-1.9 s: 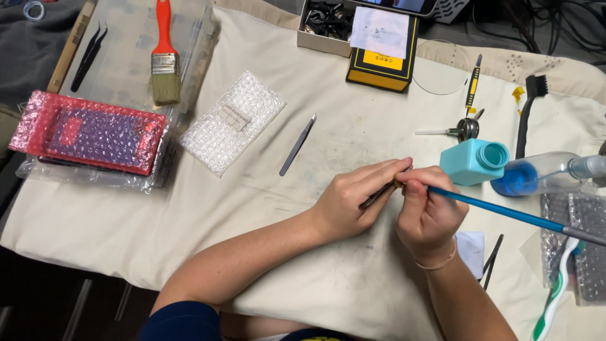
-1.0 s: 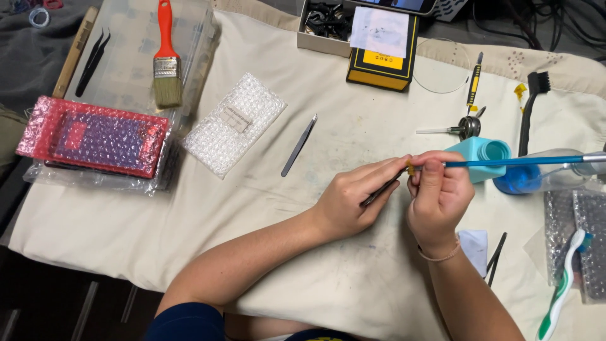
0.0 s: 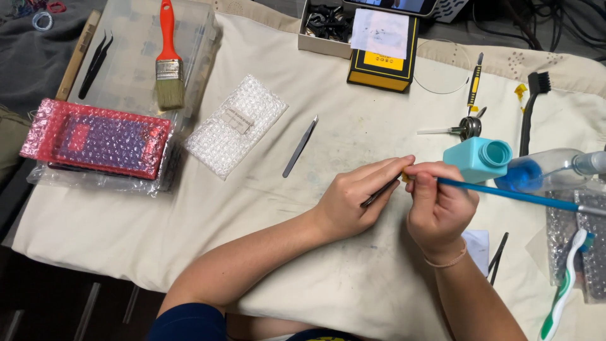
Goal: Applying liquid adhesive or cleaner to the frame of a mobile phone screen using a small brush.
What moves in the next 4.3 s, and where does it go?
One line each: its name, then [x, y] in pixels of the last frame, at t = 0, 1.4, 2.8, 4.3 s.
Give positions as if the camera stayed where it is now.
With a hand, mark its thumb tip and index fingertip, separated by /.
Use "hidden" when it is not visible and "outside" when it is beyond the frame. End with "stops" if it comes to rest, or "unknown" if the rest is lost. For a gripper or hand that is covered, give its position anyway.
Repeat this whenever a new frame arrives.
blue double-ended small brush: [516, 195] [466, 245] [513, 205] [518, 195]
right hand: [425, 164]/[412, 171] [376, 205]/[366, 202] [417, 174]/[404, 175] [430, 166]/[413, 172]

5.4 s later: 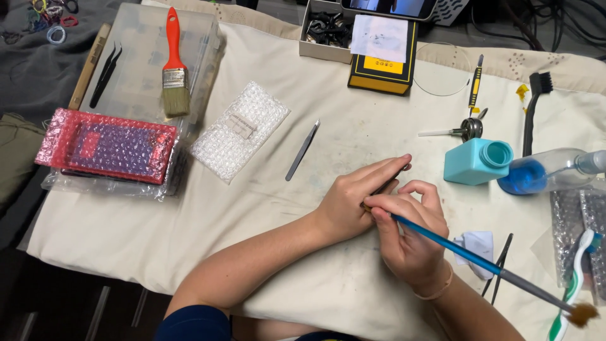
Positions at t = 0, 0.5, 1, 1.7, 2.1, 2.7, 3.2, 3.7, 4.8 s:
blue double-ended small brush: [462, 252] [494, 254] [556, 194] [497, 149] [479, 153] [471, 152] [462, 159] [447, 162] [394, 200]
thin black phone screen panel: [383, 186] [381, 187] [398, 163] [386, 152] [377, 158] [373, 167] [375, 164] stops
left hand: [392, 206]/[405, 160] [384, 187]/[389, 177] [385, 177]/[382, 174] [368, 163]/[369, 154] [359, 172]/[373, 155] [355, 178]/[370, 165] [357, 178]/[371, 164] [357, 177]/[372, 164] [356, 181]/[366, 169]
right hand: [378, 206]/[372, 203] [412, 202]/[398, 188] [472, 147]/[454, 147] [447, 136]/[434, 132] [434, 140]/[421, 137] [423, 141]/[410, 142] [411, 146]/[400, 148] [398, 152]/[388, 155] [352, 184]/[349, 183]

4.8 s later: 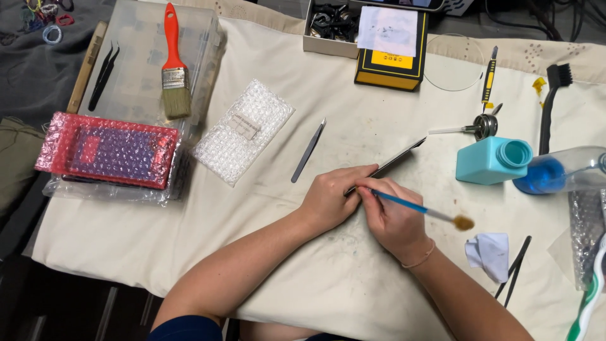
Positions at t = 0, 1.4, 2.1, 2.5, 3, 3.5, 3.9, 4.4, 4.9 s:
blue double-ended small brush: [405, 204] [408, 209] [409, 207] [420, 198] [420, 195] [435, 189] [456, 176] [469, 170] [489, 157]
right hand: [361, 187]/[358, 185] [361, 187]/[355, 183] [361, 187]/[354, 185] [371, 181]/[364, 180] [375, 178]/[369, 178] [384, 171]/[377, 171] [401, 160]/[390, 161] [414, 151]/[403, 154] [436, 141]/[423, 142]

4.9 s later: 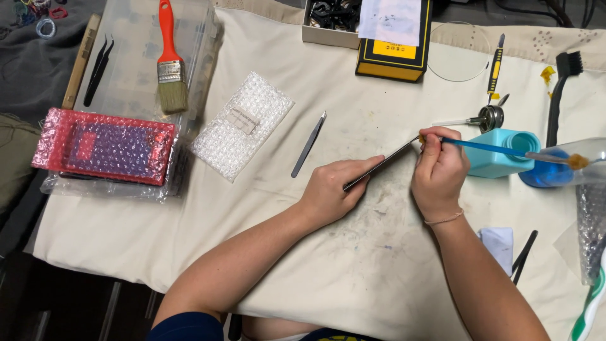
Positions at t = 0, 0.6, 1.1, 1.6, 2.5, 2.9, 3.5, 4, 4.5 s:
blue double-ended small brush: [494, 149] [516, 141] [511, 143] [477, 152] [439, 182] [421, 198] [398, 222] [401, 217] [411, 206]
left hand: [365, 175]/[382, 158] [364, 174]/[383, 157] [365, 174]/[383, 158] [365, 175]/[383, 160] [368, 175]/[380, 164] [368, 179]/[377, 165] [368, 179]/[378, 163] [371, 180]/[377, 162] [375, 188]/[377, 163]
right hand: [439, 133]/[426, 133] [449, 130]/[435, 129] [441, 130]/[429, 132] [413, 144]/[404, 150] [383, 168]/[375, 169] [366, 181]/[361, 177] [352, 192]/[348, 184] [350, 190]/[348, 183] [356, 188]/[353, 182]

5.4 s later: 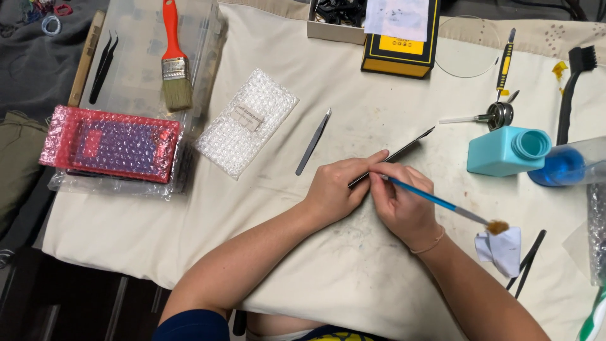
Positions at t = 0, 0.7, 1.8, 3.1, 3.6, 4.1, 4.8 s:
blue double-ended small brush: [432, 198] [445, 188] [481, 173] [509, 150] [463, 180] [412, 209] [434, 235]
right hand: [372, 172]/[370, 167] [386, 166]/[383, 162] [413, 148]/[409, 147] [437, 130]/[434, 129] [400, 154]/[395, 154] [367, 179]/[364, 174] [374, 180]/[374, 173]

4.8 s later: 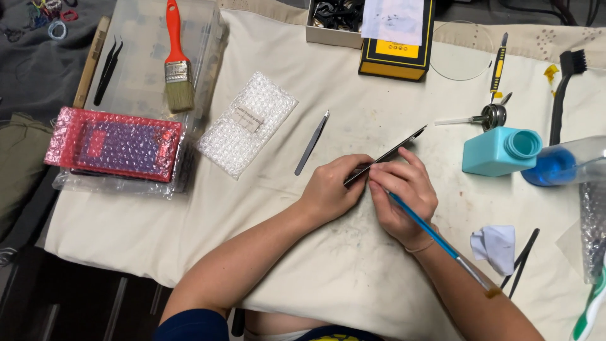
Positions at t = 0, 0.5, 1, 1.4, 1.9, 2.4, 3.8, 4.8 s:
blue double-ended small brush: [429, 231] [491, 180] [497, 153] [505, 149] [543, 201] [529, 213] [530, 211] [543, 188]
thin black phone screen panel: [384, 157] [380, 162] [397, 156] [393, 145] [408, 161] stops
left hand: [363, 174]/[370, 160] [369, 161]/[378, 166] [403, 152]/[409, 119] [389, 146]/[395, 131] [388, 158]/[419, 149] [390, 157]/[424, 141] [400, 160]/[433, 149] [400, 156]/[436, 147]
right hand: [371, 179]/[371, 172] [413, 153]/[410, 148] [426, 145]/[420, 142] [434, 136]/[430, 135] [458, 152]/[454, 146] [468, 161]/[458, 144] [445, 162]/[431, 158] [466, 154]/[450, 148]

